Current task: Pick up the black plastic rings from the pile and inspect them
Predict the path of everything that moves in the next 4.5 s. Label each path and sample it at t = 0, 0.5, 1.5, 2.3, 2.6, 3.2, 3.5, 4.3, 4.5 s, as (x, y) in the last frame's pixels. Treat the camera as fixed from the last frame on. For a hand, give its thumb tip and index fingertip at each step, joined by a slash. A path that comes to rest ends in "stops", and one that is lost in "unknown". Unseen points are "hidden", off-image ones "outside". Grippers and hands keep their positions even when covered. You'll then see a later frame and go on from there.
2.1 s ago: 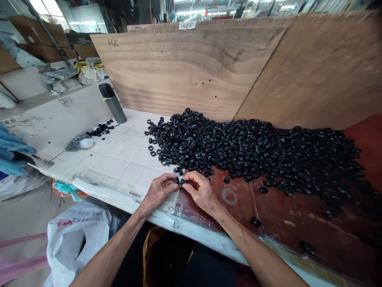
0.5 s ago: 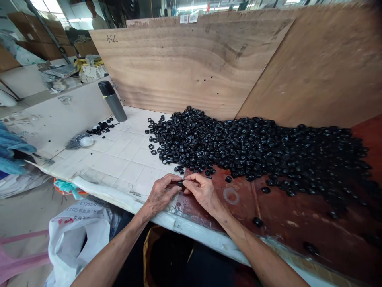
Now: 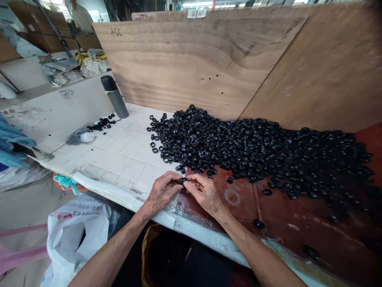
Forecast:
black plastic ring: hidden hidden hidden hidden hidden (181, 167) (181, 169) (188, 176) (188, 177)
left hand: (182, 186)/(182, 180) (183, 188)/(184, 182) (181, 185)/(182, 179) (183, 187)/(184, 182) (180, 192)/(181, 187) (180, 181)/(178, 179) (179, 171)/(181, 168) (185, 180)/(186, 173) (188, 181)/(187, 175)
right hand: (186, 184)/(184, 181) (189, 184)/(183, 183) (185, 185)/(188, 189) (185, 185)/(184, 185) (184, 191)/(182, 189) (215, 197)/(216, 191) (200, 188)/(197, 188) (192, 180)/(190, 176) (191, 180)/(190, 176)

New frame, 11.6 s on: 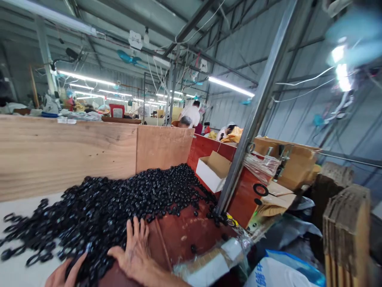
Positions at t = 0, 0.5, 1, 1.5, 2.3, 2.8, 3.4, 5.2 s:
right hand: (115, 247)/(132, 216) (134, 260)/(134, 255) outside/(92, 286) (102, 283)/(97, 280) (82, 286)/(83, 275) outside/(78, 285) outside unknown

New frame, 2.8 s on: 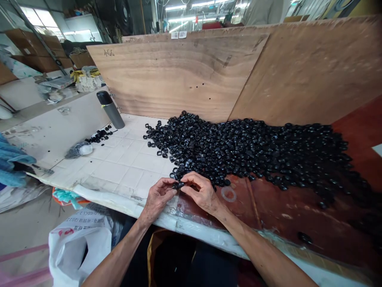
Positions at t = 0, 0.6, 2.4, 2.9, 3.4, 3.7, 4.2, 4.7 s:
left hand: (176, 191)/(175, 182) (175, 189)/(173, 190) unknown

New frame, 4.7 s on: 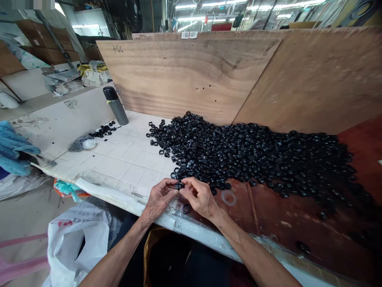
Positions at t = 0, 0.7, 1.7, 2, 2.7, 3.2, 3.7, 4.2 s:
black plastic ring: (186, 209) (186, 209) (186, 209) (186, 209) (186, 209) (186, 207) (182, 194) (181, 192)
left hand: (178, 190)/(177, 183) (180, 191)/(178, 184) (179, 194)/(178, 187) (178, 192)/(177, 187) (179, 193)/(182, 184) (189, 210)/(185, 203) (183, 196)/(184, 190) (182, 196)/(183, 187)
right hand: (183, 187)/(184, 191) (184, 186)/(184, 191) (183, 186)/(183, 194) (181, 189)/(181, 192) (181, 191)/(183, 189) (211, 196)/(208, 188) (199, 190)/(200, 192) (196, 194)/(193, 197)

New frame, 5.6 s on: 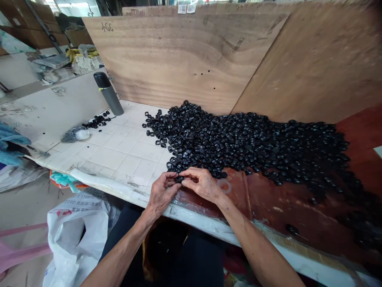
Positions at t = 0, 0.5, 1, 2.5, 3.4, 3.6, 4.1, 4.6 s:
black plastic ring: (179, 179) (177, 180) (178, 180) (175, 177) (177, 176) (183, 194) hidden hidden
left hand: (178, 185)/(176, 175) (178, 184)/(178, 179) (178, 183)/(177, 177) (175, 181)/(173, 174) (176, 181)/(177, 176) (181, 197)/(185, 192) (178, 184)/(178, 181) (172, 179)/(172, 171)
right hand: (184, 181)/(178, 177) (180, 178)/(181, 186) (183, 179)/(177, 178) (179, 178)/(183, 185) (180, 179)/(179, 178) (190, 175)/(194, 179) (198, 186)/(200, 182) (189, 180)/(189, 177)

